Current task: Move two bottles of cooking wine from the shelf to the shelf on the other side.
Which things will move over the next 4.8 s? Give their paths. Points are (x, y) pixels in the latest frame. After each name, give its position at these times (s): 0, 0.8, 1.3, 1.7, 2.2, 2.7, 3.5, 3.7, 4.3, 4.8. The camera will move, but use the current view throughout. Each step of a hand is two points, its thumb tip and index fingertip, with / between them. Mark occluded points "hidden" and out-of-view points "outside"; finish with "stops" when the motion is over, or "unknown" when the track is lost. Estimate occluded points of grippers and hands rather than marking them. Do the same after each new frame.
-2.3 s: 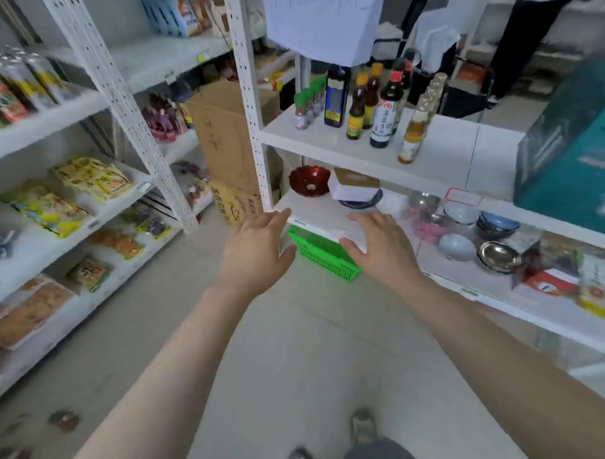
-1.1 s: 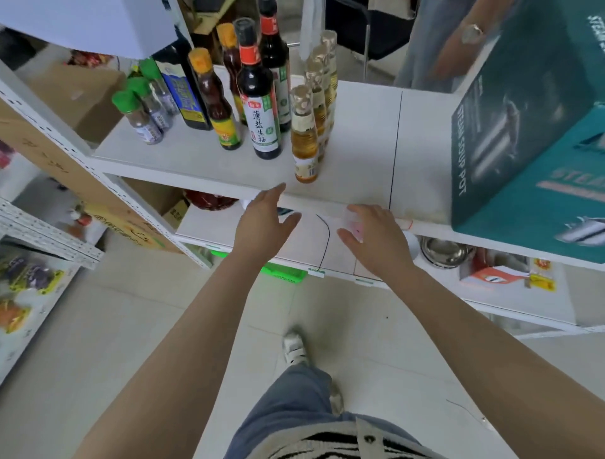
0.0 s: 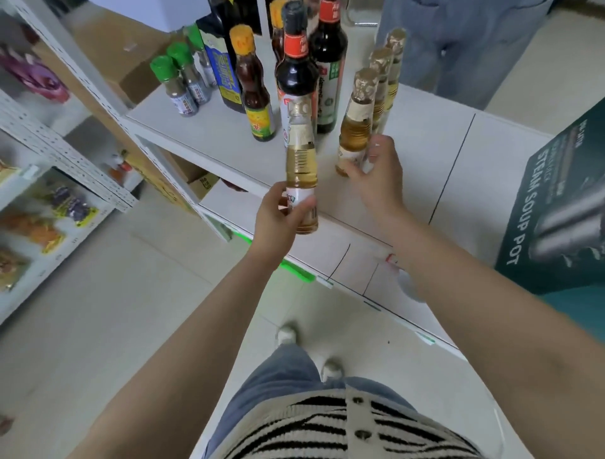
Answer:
small golden cooking wine bottle: (302, 170) (259, 206) (70, 323) outside outside outside outside outside outside outside
small golden cooking wine bottle: (356, 125) (336, 167) (124, 289) outside outside outside outside outside outside outside
left hand: (312, 197)/(303, 188) (273, 225)/(269, 222) (87, 326)/(106, 318) outside outside outside outside outside outside outside
right hand: (343, 159)/(365, 143) (326, 190)/(333, 182) (151, 291)/(149, 290) outside outside outside outside outside outside outside

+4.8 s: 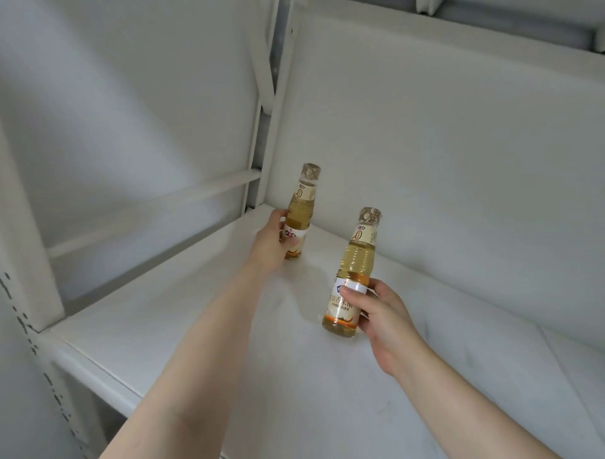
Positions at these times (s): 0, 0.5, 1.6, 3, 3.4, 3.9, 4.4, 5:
small golden cooking wine bottle: (299, 213) (291, 207) (295, 193) (295, 193) hidden hidden hidden hidden
small golden cooking wine bottle: (353, 274) (331, 256) (267, 212) hidden hidden hidden hidden hidden
left hand: (296, 239)/(292, 215) (286, 233)/(280, 205) (279, 215)/(272, 198) unknown
right hand: (339, 293)/(345, 279) (323, 279)/(332, 265) (260, 243)/(277, 230) unknown

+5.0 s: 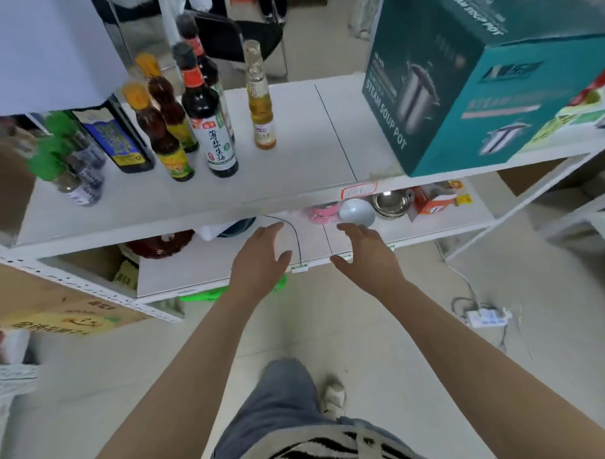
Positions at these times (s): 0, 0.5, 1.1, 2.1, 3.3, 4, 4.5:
small golden cooking wine bottle: (261, 106) (261, 106) (257, 106) (275, 155) (288, 179) (215, 401) outside
small golden cooking wine bottle: (255, 83) (255, 83) (255, 83) (253, 91) (303, 124) (235, 319) outside
left hand: (287, 247)/(278, 218) (275, 154)/(252, 127) (273, 120)/(258, 114) (291, 151)/(287, 160) (301, 178)/(302, 182) (231, 395)/(224, 403) outside
right hand: (333, 254)/(341, 222) (319, 175)/(324, 149) (316, 144)/(316, 121) (266, 119)/(269, 88) (316, 129)/(305, 137) (254, 334)/(249, 337) outside

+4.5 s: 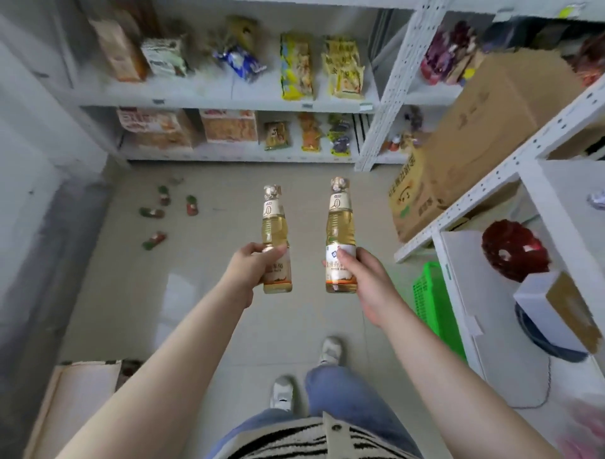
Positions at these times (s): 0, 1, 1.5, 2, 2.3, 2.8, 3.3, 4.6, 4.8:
small golden cooking wine bottle: (275, 241) (109, 87) (56, 23) outside outside outside outside outside outside
small golden cooking wine bottle: (340, 237) (150, 58) outside outside outside outside outside outside outside
left hand: (286, 247)/(275, 250) (121, 84)/(115, 98) (68, 24)/(62, 33) outside outside outside outside outside outside
right hand: (335, 253)/(331, 251) (156, 76)/(158, 80) (97, 13)/(104, 21) outside outside outside outside outside outside

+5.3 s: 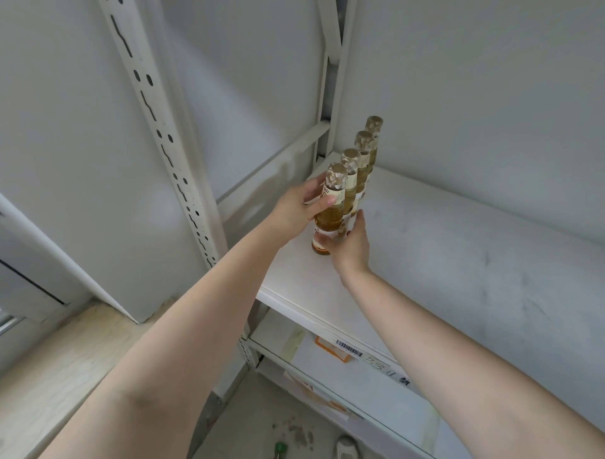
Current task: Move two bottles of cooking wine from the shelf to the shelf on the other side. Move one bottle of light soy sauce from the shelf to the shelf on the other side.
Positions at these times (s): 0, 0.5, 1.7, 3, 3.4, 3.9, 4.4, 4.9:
left hand: (338, 195)/(334, 179) (347, 187)/(346, 181) (329, 191)/(322, 189) unknown
right hand: (316, 233)/(350, 207) (323, 225)/(345, 200) (325, 236)/(360, 218) unknown

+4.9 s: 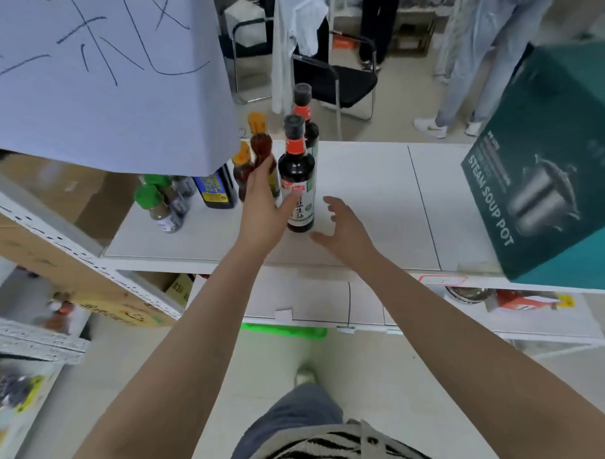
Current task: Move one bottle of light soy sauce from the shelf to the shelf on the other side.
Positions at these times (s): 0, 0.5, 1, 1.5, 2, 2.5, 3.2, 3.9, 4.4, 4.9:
dark light soy sauce bottle with red neck band: (297, 178) (298, 183) (321, 241) (221, 437) outside outside hidden hidden hidden hidden
left hand: (301, 186)/(273, 157) (310, 182)/(290, 154) (343, 227)/(318, 211) (209, 437)/(184, 433) outside unknown
right hand: (309, 233)/(325, 198) (292, 212)/(304, 191) (331, 292)/(330, 257) outside outside outside unknown

